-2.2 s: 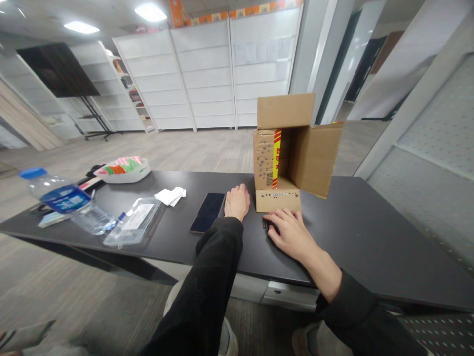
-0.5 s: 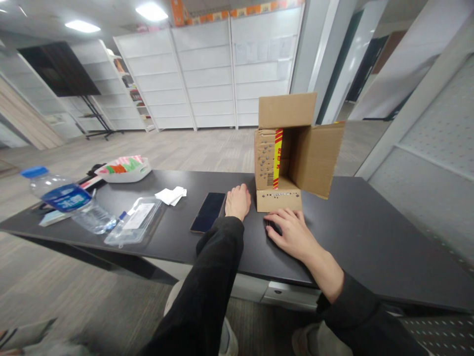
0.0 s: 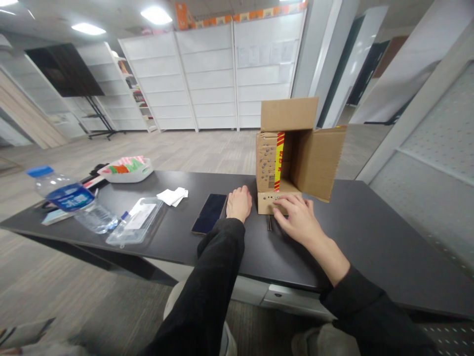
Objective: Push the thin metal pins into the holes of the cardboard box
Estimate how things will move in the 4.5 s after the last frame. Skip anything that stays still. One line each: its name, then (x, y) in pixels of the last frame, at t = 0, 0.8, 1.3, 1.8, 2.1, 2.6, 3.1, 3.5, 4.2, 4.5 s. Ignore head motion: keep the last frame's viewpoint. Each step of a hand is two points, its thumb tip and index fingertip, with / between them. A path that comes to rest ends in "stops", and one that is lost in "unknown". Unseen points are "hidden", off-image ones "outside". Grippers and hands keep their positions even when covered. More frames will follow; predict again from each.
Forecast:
thin metal pin: hidden (273, 198) (273, 198) (273, 197) (273, 197) (273, 197) (274, 197) (275, 199) (273, 224) (272, 223)
right hand: (276, 208)/(272, 206) (275, 201)/(272, 197) (275, 201)/(272, 199) (275, 200)/(272, 199) (276, 200)/(273, 199) (275, 198)/(274, 199) (275, 198)/(275, 200) (278, 201)/(278, 202) (281, 227)/(279, 230) (279, 230)/(278, 231)

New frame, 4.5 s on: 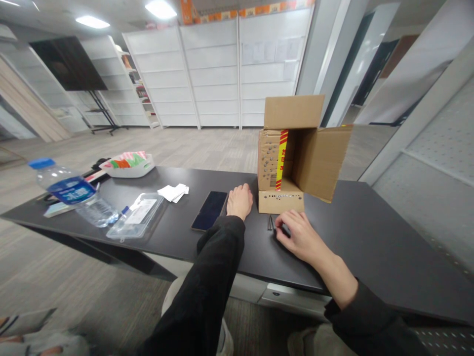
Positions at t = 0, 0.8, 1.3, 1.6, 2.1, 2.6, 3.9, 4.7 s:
right hand: (279, 229)/(278, 231) (278, 230)/(274, 232) (278, 230)/(273, 232) (278, 230)/(273, 231) (277, 230)/(273, 232) (285, 216)/(281, 217) (278, 199)/(277, 198) (279, 198)/(276, 197)

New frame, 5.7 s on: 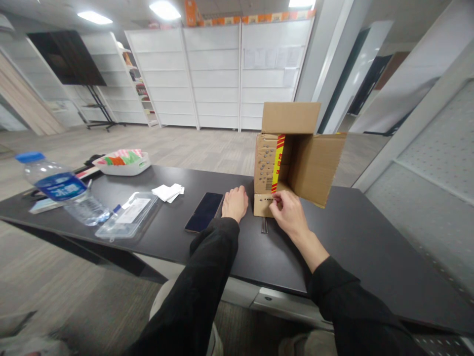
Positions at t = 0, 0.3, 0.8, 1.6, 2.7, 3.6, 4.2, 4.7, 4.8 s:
thin metal pin: (273, 200) (273, 200) (276, 200) (271, 227) (267, 226) stops
right hand: (274, 201)/(272, 200) (274, 201)/(271, 201) (279, 202)/(276, 203) (276, 231)/(272, 232) (273, 234)/(268, 236) (273, 235)/(268, 237) (272, 234)/(266, 235) (279, 225)/(274, 225) (282, 220)/(276, 220)

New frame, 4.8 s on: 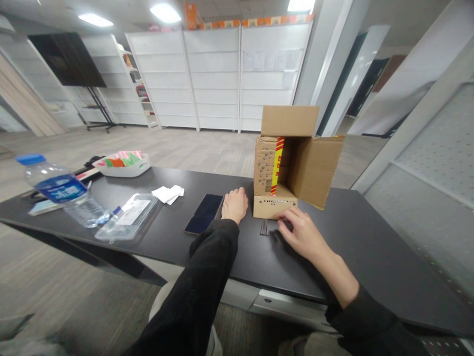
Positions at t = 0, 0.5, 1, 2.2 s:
right hand: (281, 222)/(276, 221) (280, 205)/(276, 203) stops

